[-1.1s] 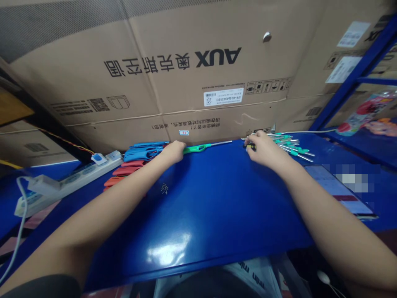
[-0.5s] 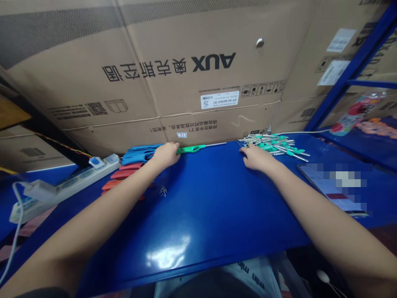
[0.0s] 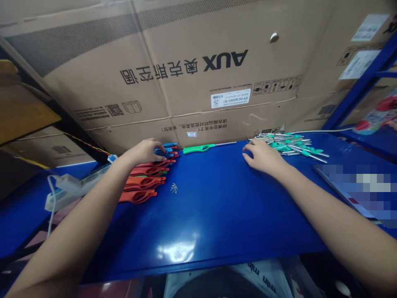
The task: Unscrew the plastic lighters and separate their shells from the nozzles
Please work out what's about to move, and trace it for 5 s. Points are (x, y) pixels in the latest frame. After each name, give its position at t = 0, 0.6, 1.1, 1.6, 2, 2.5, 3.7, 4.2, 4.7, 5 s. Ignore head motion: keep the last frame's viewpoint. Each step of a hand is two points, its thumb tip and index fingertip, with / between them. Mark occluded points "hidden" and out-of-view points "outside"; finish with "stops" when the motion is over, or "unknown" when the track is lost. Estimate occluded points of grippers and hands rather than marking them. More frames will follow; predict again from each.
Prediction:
blue lighter shell half: hidden hidden (171, 144) (223, 196) (230, 197) (220, 192) (226, 197) (223, 194) stops
left hand: (165, 159)/(164, 152) (167, 159)/(163, 159) (167, 147)/(164, 147) (231, 214)/(233, 210) (220, 207)/(223, 182) (211, 199)/(214, 182) (206, 193)/(213, 187) (201, 195)/(213, 188) (212, 200)/(216, 190) (209, 197)/(215, 190)
right hand: (245, 153)/(244, 152) (234, 160)/(234, 162) (233, 160)/(233, 163) (232, 170)/(228, 171) (230, 175)/(227, 174) (235, 201)/(233, 188) (236, 196)/(235, 192) (234, 187)/(234, 187) (231, 187)/(232, 187) (258, 144)/(255, 142)

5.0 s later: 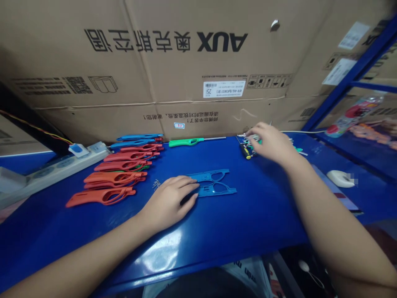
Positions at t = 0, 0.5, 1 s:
right hand: (249, 140)/(245, 138) (268, 140)/(266, 137) (268, 129)/(267, 127)

